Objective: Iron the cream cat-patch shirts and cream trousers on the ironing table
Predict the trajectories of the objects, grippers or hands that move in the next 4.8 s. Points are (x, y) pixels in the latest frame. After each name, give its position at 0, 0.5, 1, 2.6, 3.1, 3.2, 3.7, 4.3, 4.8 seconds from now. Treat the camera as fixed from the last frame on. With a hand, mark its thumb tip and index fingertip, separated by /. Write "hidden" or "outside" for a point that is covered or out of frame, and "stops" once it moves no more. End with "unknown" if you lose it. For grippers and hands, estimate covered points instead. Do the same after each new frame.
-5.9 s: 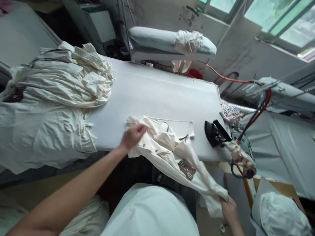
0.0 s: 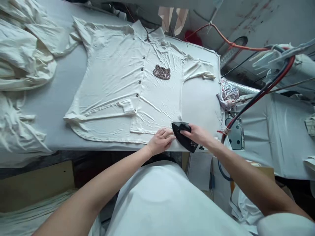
cream cat-patch shirt: (134, 85) (134, 85) (129, 89) (138, 66) (138, 66) (136, 78) (125, 145) (98, 123) (120, 120)
black steam iron: (185, 136) (148, 141) (149, 148) hidden hidden (207, 117) stops
left hand: (169, 141)/(174, 138) (126, 144)/(132, 141) (108, 143)/(109, 142) unknown
right hand: (183, 131)/(186, 132) (137, 139)/(148, 140) (138, 153)/(148, 151) unknown

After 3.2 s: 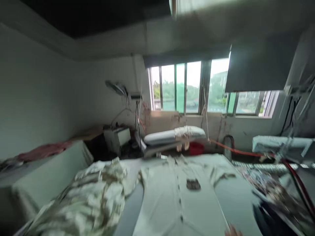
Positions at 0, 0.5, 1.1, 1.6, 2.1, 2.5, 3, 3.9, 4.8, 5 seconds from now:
cream cat-patch shirt: (179, 193) outside outside outside outside outside outside outside outside outside
black steam iron: (271, 220) (271, 220) (271, 220) (271, 220) (271, 220) (271, 220) (271, 220) (271, 220) (280, 227) (246, 229)

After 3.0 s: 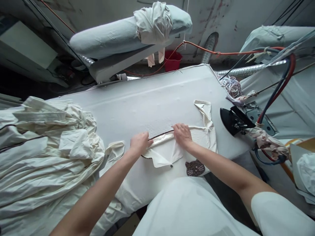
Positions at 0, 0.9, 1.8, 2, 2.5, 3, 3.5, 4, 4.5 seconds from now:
cream cat-patch shirt: (165, 164) (151, 164) (178, 158) (174, 159) (165, 162) (151, 168) (147, 177) (151, 175) (161, 156)
black steam iron: (235, 121) (235, 121) (234, 124) (218, 136) (179, 135) (162, 132) (152, 150) (140, 150) (193, 130)
left hand: (151, 141)/(149, 142) (138, 142)/(135, 145) (174, 123)/(172, 127) (174, 124)/(171, 124) (162, 125)/(161, 124) (146, 138)/(148, 137) (137, 143)/(135, 145) (125, 149)/(124, 152) (168, 122)/(170, 123)
right hand: (173, 133)/(170, 131) (145, 134)/(145, 141) (229, 117)/(231, 120) (204, 139)/(208, 139) (170, 131)/(174, 131) (153, 147)/(159, 141) (142, 149)/(149, 149) (128, 166)/(139, 159) (188, 126)/(192, 127)

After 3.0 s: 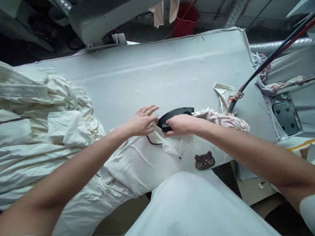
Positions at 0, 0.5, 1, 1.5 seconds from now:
cream cat-patch shirt: (160, 161) (156, 169) (160, 168) (172, 148)
black steam iron: (175, 121) (163, 141) (148, 140) (211, 122)
left hand: (153, 125)/(155, 123) (143, 130)/(141, 131) (129, 136)/(128, 138) (180, 108)/(181, 108)
right hand: (162, 137)/(169, 130) (150, 139)/(157, 138) (135, 157)/(146, 149) (205, 115)/(208, 117)

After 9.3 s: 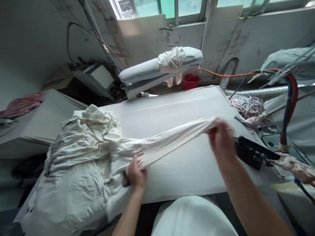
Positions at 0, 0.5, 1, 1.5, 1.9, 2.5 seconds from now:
black steam iron: (252, 153) (252, 153) (252, 153) (245, 148) (186, 166) (224, 158)
cream cat-patch shirt: (125, 167) (102, 181) (125, 179) (142, 177) (135, 179) (121, 182)
right hand: (208, 122)/(206, 129) (186, 140)/(192, 147) (210, 158)/(212, 157) (241, 140)/(245, 134) (179, 170)/(183, 168) (207, 152)/(217, 141)

